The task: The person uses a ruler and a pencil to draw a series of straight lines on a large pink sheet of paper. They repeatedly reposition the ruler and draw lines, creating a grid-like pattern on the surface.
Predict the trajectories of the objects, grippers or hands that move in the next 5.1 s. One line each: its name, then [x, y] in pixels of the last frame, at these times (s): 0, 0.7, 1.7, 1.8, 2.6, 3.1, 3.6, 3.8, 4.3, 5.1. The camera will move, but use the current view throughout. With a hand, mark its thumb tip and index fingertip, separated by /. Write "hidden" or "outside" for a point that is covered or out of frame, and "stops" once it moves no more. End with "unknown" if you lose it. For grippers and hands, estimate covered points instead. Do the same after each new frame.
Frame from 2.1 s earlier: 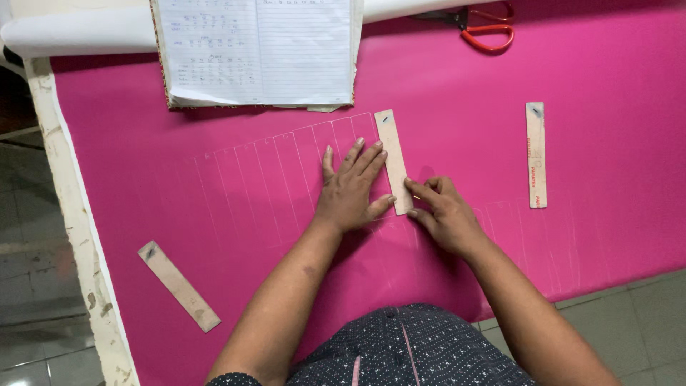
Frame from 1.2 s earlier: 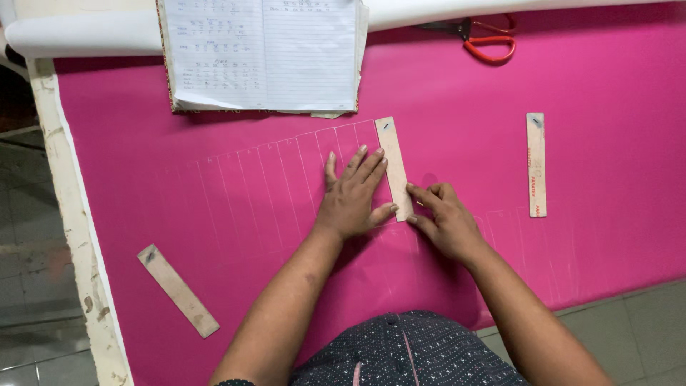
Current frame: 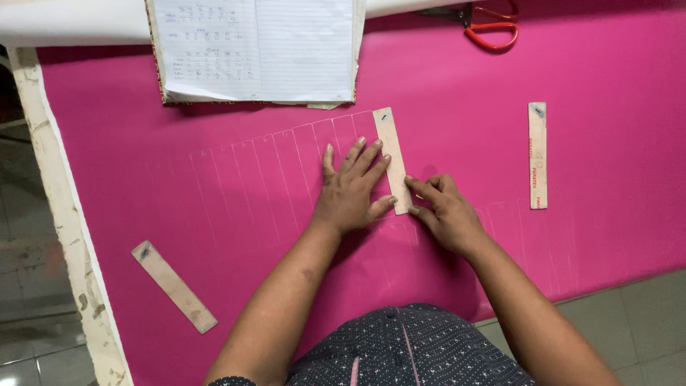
thin marking pencil: [416, 195] [434, 139] [397, 102] [398, 103] [421, 212] [402, 215] [482, 203] [479, 200] [479, 206] [484, 213]
left hand: [394, 201]/[386, 157] [394, 199]/[385, 157] [399, 205]/[387, 157] [398, 206]/[387, 158] [395, 205]/[385, 156] [396, 202]/[384, 153] [366, 262]/[355, 225] [354, 265]/[344, 231] [375, 261]/[332, 226] [336, 194]/[318, 173]
right hand: [411, 210]/[407, 180] [439, 138]/[430, 141] [399, 97]/[403, 97] [400, 97]/[403, 98] [429, 215]/[427, 211] [410, 220]/[409, 215] [479, 208]/[482, 190] [477, 206]/[479, 188] [476, 213]/[479, 189] [483, 217]/[486, 197]

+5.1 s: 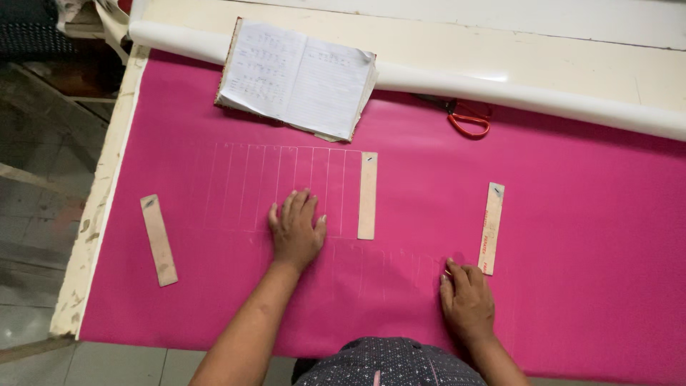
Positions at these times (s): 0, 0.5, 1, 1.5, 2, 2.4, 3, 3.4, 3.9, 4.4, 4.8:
plain beige cardboard ruler strip: [368, 195] [381, 193] [388, 195] [385, 196] stops
thin marking pencil: [447, 276] [405, 221] [402, 221] [400, 221] [398, 221] [398, 221] [398, 222] [401, 214] [406, 153] [400, 158] [398, 180]
left hand: [323, 219]/[314, 197] [372, 227]/[370, 183] [379, 234]/[379, 190] [376, 233]/[377, 190] [376, 232]/[378, 195] [376, 233]/[378, 196] [377, 232]/[379, 197] [378, 233]/[383, 202] [377, 229]/[386, 212] stops
right hand: [445, 278]/[452, 262] [401, 232]/[404, 212] [396, 238]/[397, 209] [392, 237]/[395, 207] [392, 237]/[393, 206] [391, 238]/[392, 207] [391, 239]/[392, 208] [397, 222]/[398, 206] [401, 149]/[396, 151] [400, 151]/[402, 153] [399, 182]/[402, 179]

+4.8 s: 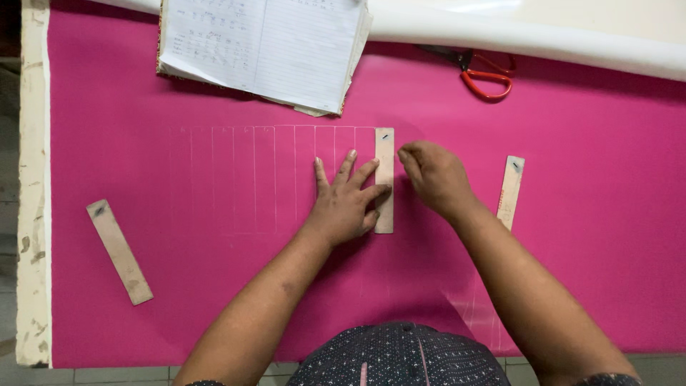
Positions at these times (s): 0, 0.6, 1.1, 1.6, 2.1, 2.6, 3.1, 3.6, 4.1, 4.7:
plain beige cardboard ruler strip: [385, 180] [384, 178] [396, 180] [402, 181] stops
thin marking pencil: [401, 153] [399, 235] [420, 212] [419, 217] [418, 219] [416, 220] [417, 220] [443, 147] [416, 125] [417, 135]
left hand: [376, 212]/[386, 189] [375, 212]/[381, 182] [385, 219]/[390, 172] [395, 219]/[395, 173] [393, 217]/[395, 173] [396, 222]/[395, 174] [394, 224]/[399, 183] stops
right hand: [403, 156]/[406, 151] [403, 241]/[403, 234] [423, 219]/[419, 209] [409, 232]/[413, 201] [408, 232]/[411, 202] [406, 234]/[411, 202] [411, 232]/[409, 202] [445, 151]/[440, 148] [412, 119]/[404, 120] [419, 133]/[421, 132]

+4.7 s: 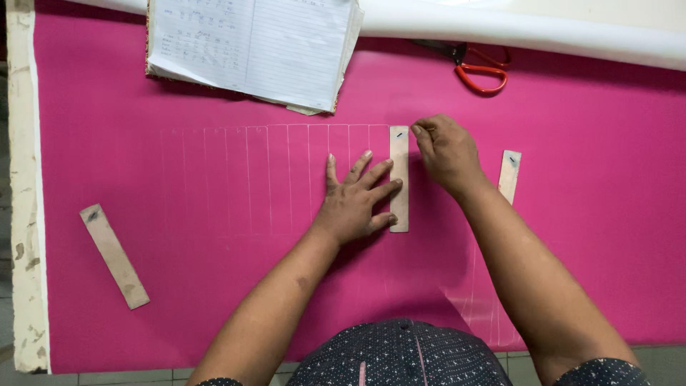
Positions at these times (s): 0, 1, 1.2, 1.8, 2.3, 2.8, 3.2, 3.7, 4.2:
plain beige cardboard ruler strip: [399, 179] [400, 177] [398, 175] [397, 175] [397, 175] [397, 175] [418, 179] stops
thin marking pencil: [414, 130] [399, 232] [437, 213] [438, 213] [435, 215] [432, 216] [431, 223] stops
left hand: [395, 221]/[399, 183] [394, 218]/[398, 179] [394, 212]/[393, 173] [301, 172]/[298, 152] [335, 176]/[331, 152] [376, 191]/[371, 161] [407, 218]/[408, 169] [406, 212]/[408, 167] [406, 218]/[409, 172]
right hand: [416, 128]/[418, 126] [410, 238]/[406, 233] [435, 217]/[433, 213] [435, 216]/[437, 208] [434, 218]/[436, 210] [434, 221]/[435, 213] [424, 229]/[431, 207] [424, 231]/[426, 205] [423, 231]/[426, 205]

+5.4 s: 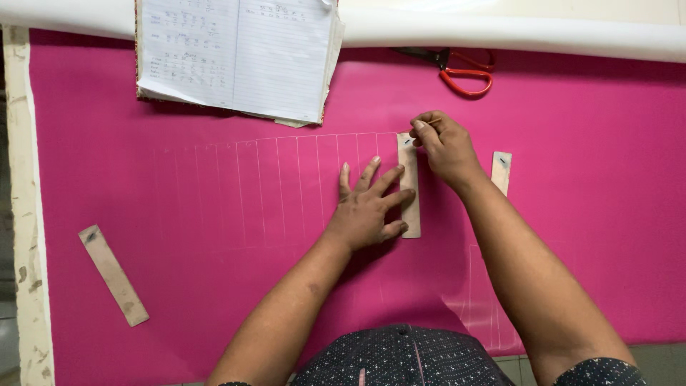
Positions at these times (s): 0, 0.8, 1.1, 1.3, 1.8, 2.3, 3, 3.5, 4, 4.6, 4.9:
plain beige cardboard ruler strip: [408, 186] [409, 184] [409, 183] [408, 184] [407, 184] [428, 186] stops
thin marking pencil: [424, 125] [427, 188] [427, 236] [425, 238] [442, 229] [443, 222] [441, 222] [441, 223] [451, 213] [448, 133] [443, 123]
left hand: [403, 228]/[411, 193] [404, 226]/[410, 191] [403, 228]/[409, 193] [404, 228]/[409, 192] [396, 226]/[396, 174] [418, 223]/[419, 173] [416, 225]/[419, 177] [418, 225]/[418, 176] [417, 225]/[423, 185] [420, 227]/[427, 197] [420, 226]/[429, 197]
right hand: [418, 121]/[412, 122] [430, 190]/[432, 185] [435, 242]/[434, 236] [434, 245]/[434, 239] [444, 230]/[440, 233] [433, 237]/[438, 205] [434, 237]/[436, 206] [432, 238]/[435, 204] [441, 226]/[443, 203] [451, 130]/[444, 129] [439, 118]/[432, 120]

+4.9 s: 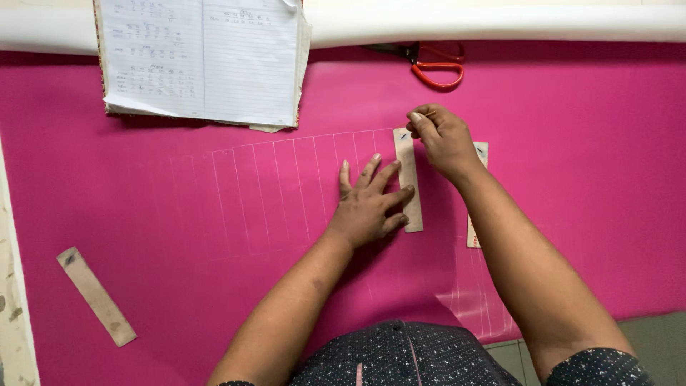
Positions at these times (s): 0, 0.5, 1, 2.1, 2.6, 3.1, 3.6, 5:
thin marking pencil: [419, 117] [422, 125] [430, 226] [489, 200] [492, 200] [491, 204] [490, 206] [485, 211]
left hand: [405, 221]/[412, 191] [404, 219]/[410, 189] [405, 220]/[409, 189] [308, 211]/[303, 195] [243, 202]/[257, 190] [277, 201]/[278, 186] [322, 199]/[316, 186] [412, 220]/[409, 169]
right hand: [414, 113]/[408, 115] [423, 118]/[424, 118] [439, 232]/[438, 226] [483, 202]/[490, 195] [483, 200]/[490, 199] [481, 205]/[490, 196] [480, 207]/[491, 197] [475, 211]/[485, 202]

